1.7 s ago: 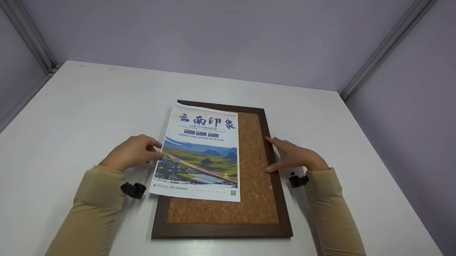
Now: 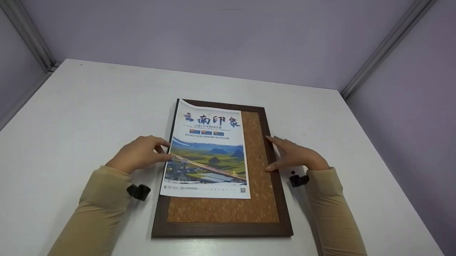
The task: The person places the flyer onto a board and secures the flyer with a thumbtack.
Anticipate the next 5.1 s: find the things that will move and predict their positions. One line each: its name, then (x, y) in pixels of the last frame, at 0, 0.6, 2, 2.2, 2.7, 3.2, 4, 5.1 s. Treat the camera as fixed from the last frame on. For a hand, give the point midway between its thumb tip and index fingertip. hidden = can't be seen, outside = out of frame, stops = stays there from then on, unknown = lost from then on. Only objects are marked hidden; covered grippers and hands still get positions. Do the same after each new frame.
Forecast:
small dark thumbtack: (293, 172) (293, 172) (293, 172) (293, 172) (280, 173) (279, 172) (275, 169) (273, 152)

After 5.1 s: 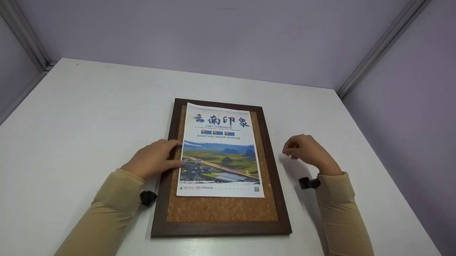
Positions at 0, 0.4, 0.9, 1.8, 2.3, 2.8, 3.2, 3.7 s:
small dark thumbtack: (284, 151) (280, 145) (275, 144) (269, 139) (262, 141) (260, 133) (251, 129) (230, 110)
right hand: (285, 152) (280, 145) (275, 144) (270, 138) (263, 141) (261, 135) (251, 129) (230, 111)

